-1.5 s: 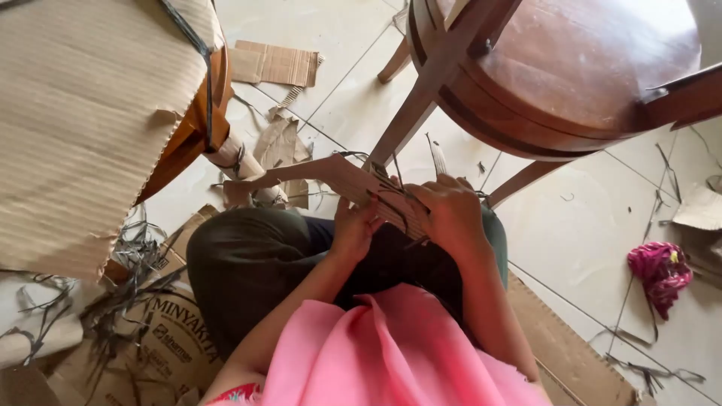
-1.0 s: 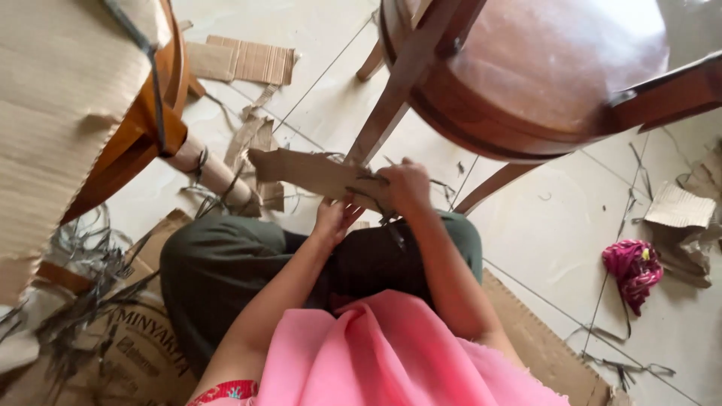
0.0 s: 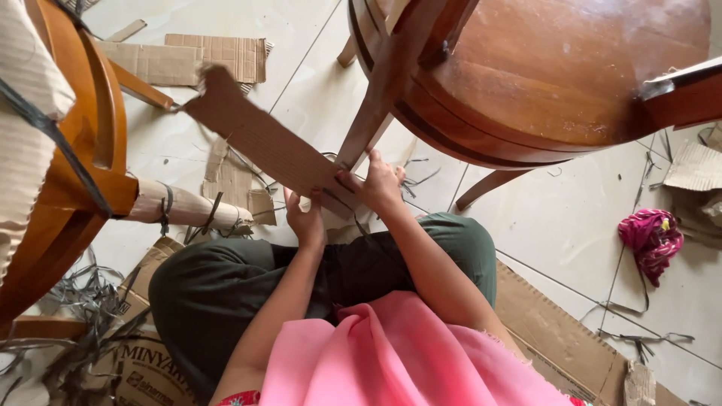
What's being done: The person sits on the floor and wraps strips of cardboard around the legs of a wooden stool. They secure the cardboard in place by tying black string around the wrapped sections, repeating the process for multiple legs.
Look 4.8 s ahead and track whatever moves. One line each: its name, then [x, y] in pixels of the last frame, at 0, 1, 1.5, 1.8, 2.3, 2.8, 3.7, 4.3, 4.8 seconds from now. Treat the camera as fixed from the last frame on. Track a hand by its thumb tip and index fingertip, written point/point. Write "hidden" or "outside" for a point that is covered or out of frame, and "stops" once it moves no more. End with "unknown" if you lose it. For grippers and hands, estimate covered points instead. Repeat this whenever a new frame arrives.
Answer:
long corrugated cardboard strip: [276, 147] [281, 132] [293, 140] [304, 142] [370, 152] [349, 173] [362, 194] [355, 197] [357, 161]
folded corrugated cardboard piece: [399, 175] [392, 179] [393, 213] [392, 213] [428, 240] stops
left hand: [318, 182]/[305, 177] [279, 186]/[280, 182] [283, 189]/[282, 181] [283, 192]/[282, 185] [326, 206]/[330, 192] [329, 164]/[312, 146] [387, 228]/[361, 183] [339, 161]/[346, 164] [340, 111]/[344, 100]
right hand: [340, 174]/[366, 150] [335, 157]/[359, 139] [330, 210]/[339, 192] [332, 207]/[336, 191] [329, 215]/[335, 193] [349, 181]/[358, 189] [376, 194]/[389, 170] [377, 174]/[388, 166] [379, 126]/[388, 120]

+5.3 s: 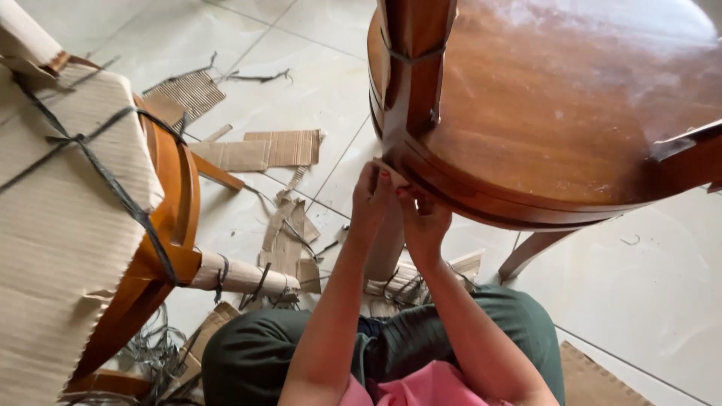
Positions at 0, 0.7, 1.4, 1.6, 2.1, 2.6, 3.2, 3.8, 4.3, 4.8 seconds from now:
long corrugated cardboard strip: [389, 220] [404, 252] [405, 253] [399, 260] [405, 249] [414, 235] [419, 235] [401, 229] [397, 234] [397, 234]
left hand: [385, 171]/[389, 175] [409, 207]/[408, 204] [399, 214]/[396, 210] [394, 230]/[392, 227] [400, 219]/[397, 215] [406, 209]/[411, 200] [408, 204]/[411, 203] [383, 233]/[377, 219] [390, 269]/[384, 266] [397, 290]/[390, 274]
right hand: [399, 193]/[416, 188] [420, 224]/[438, 210] [405, 244]/[435, 218] [408, 251]/[434, 238] [419, 240]/[444, 230] [436, 234]/[431, 226] [434, 218]/[433, 229] [434, 231]/[437, 236] [398, 276]/[404, 276] [399, 294]/[407, 281]

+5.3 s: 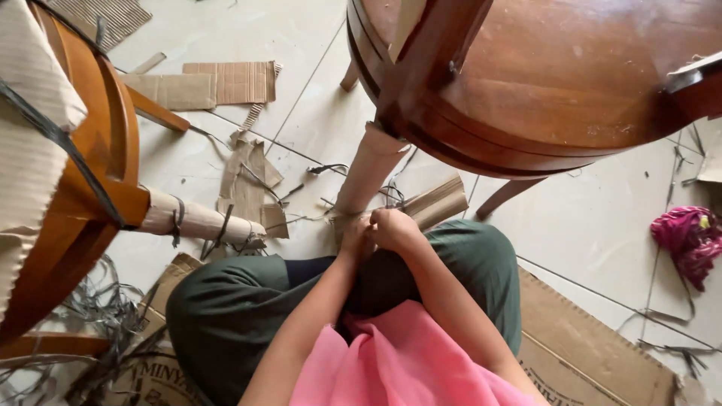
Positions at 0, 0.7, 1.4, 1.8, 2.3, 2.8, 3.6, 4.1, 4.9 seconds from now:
black string: [372, 222] [359, 211] [390, 208] [397, 233] [413, 232] [447, 220] [434, 189] [397, 160] [409, 185]
left hand: [376, 235]/[377, 226] [321, 203]/[329, 204] [386, 218]/[382, 213] [368, 227]/[370, 226] [362, 210]/[359, 205] [356, 224]/[356, 216] [367, 195]/[347, 172] [353, 134]/[362, 130] [353, 141]/[354, 126]
right hand: [369, 231]/[371, 224] [378, 225]/[373, 225] [394, 207]/[388, 194] [420, 222]/[414, 226] [419, 245]/[421, 240] [449, 243]/[455, 241] [428, 201]/[433, 200] [403, 159]/[398, 151] [371, 154]/[381, 159]

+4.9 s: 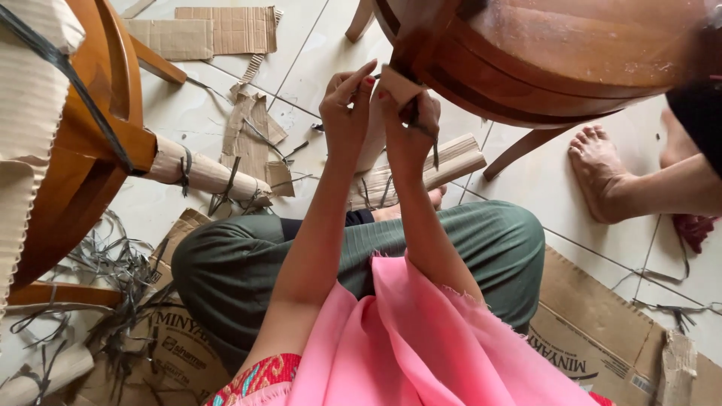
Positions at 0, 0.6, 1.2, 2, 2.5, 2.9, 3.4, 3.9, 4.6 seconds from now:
long corrugated cardboard strip: [378, 118] [393, 101] stops
black string: [426, 131] [407, 128] [407, 116] [394, 115] [392, 111] [383, 110] [385, 102] [403, 106] [398, 107]
left hand: [369, 82]/[371, 64] [389, 117]/[390, 118] [393, 119]/[414, 114] [390, 99]/[397, 95] [387, 99]/[380, 81] [382, 117]/[381, 118] [363, 89]/[370, 93] [386, 98]/[389, 90] [393, 103]/[388, 93]
right hand: [388, 96]/[398, 103] [400, 107]/[419, 90] [409, 133]/[404, 125] [409, 124]/[399, 120] [404, 125]/[392, 123] [402, 126]/[394, 122] [430, 108]/[423, 106] [422, 114]/[420, 117] [407, 123]/[405, 126]

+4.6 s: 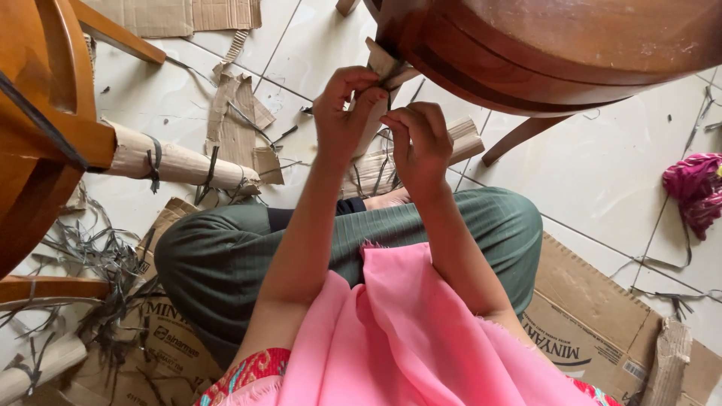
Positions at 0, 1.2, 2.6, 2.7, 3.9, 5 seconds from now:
left hand: [379, 90]/[373, 78] [371, 99]/[373, 95] [376, 96]/[347, 85] [375, 95]/[352, 87] [354, 187]/[362, 173] [373, 171]/[375, 164]
right hand: [393, 112]/[391, 116] [389, 97]/[390, 94] [379, 106]/[383, 96] [379, 105]/[384, 94] [393, 163]/[398, 156] [391, 172]/[387, 165]

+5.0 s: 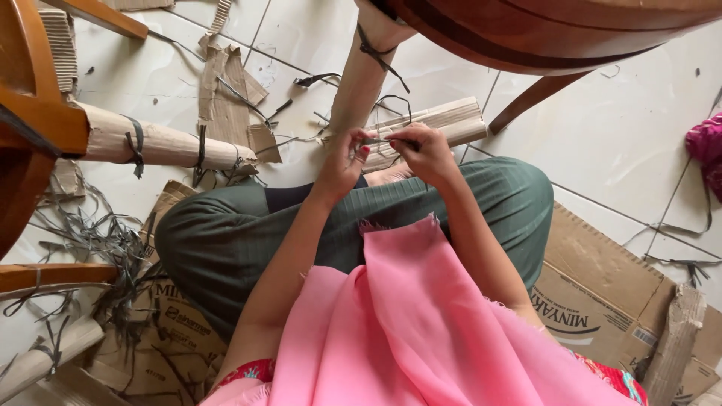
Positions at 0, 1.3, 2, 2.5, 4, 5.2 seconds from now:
black string: [381, 140] [455, 74] [386, 56] [340, 72] [361, 107] [355, 106]
left hand: [373, 145]/[374, 138] [319, 108]/[325, 104] [332, 49]/[321, 26] [306, 61]/[316, 52] [355, 106]/[358, 100] [337, 109]/[347, 115]
right hand: [391, 146]/[387, 138] [485, 100]/[484, 97] [408, 60]/[406, 62] [392, 74]/[395, 69] [366, 117]/[367, 115] [375, 105]/[370, 108]

